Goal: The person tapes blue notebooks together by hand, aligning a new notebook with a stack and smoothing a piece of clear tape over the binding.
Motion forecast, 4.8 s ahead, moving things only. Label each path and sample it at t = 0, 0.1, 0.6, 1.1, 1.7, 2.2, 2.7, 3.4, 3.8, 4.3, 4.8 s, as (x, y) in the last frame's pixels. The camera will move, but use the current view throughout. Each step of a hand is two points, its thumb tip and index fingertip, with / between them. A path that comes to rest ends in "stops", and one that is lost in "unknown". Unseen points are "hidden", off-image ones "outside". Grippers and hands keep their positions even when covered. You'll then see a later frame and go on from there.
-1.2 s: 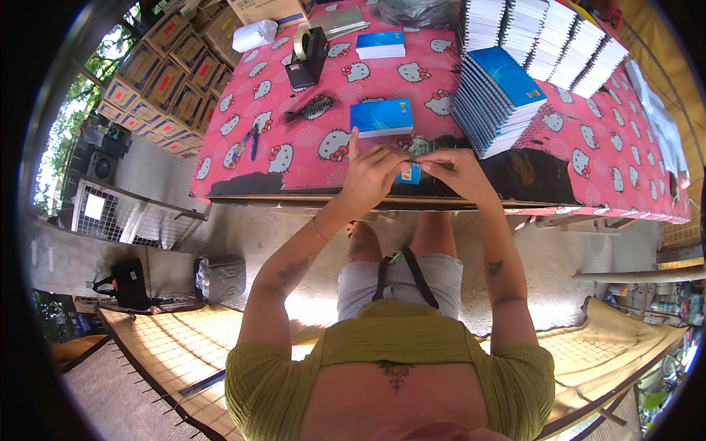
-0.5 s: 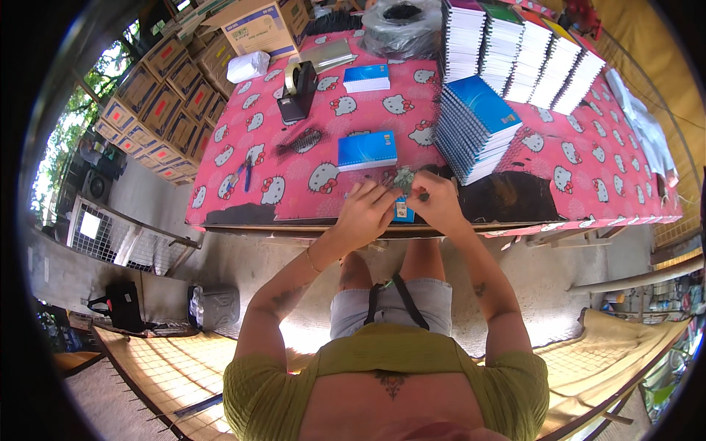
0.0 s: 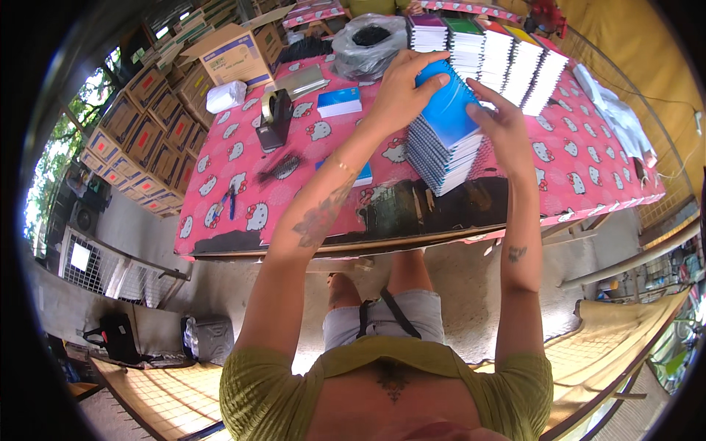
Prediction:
blue notebook with punched edge: (353, 171) (353, 171) (353, 171) (353, 171) (353, 171) (336, 167) (342, 209) (358, 212) (353, 208) stops
left hand: (446, 82)/(447, 61) (451, 81)/(451, 64) (433, 91)/(422, 77) (397, 231)/(394, 206) (380, 220)/(379, 201) (335, 190)/(339, 177) (339, 216)/(342, 203) (277, 152)/(277, 142) (310, 200)/(306, 183) (315, 210)/(308, 195) (319, 211)/(317, 199)
right hand: (466, 111)/(465, 87) (473, 105)/(472, 89) (486, 144)/(489, 134) (424, 243)/(428, 240) (409, 243)/(410, 241) (365, 320)/(372, 318) (363, 313)/(367, 304) (375, 215)/(380, 194) (370, 210)/(371, 201) (366, 210)/(363, 201) (366, 209)/(363, 201)

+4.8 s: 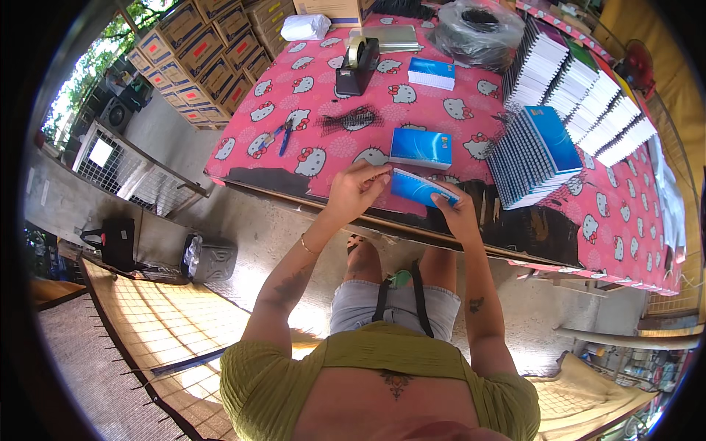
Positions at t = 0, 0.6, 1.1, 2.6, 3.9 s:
left hand: (385, 180)/(387, 167) (388, 182)/(392, 174) (401, 177)/(400, 171) (422, 215)/(405, 172) (442, 211)/(436, 167)

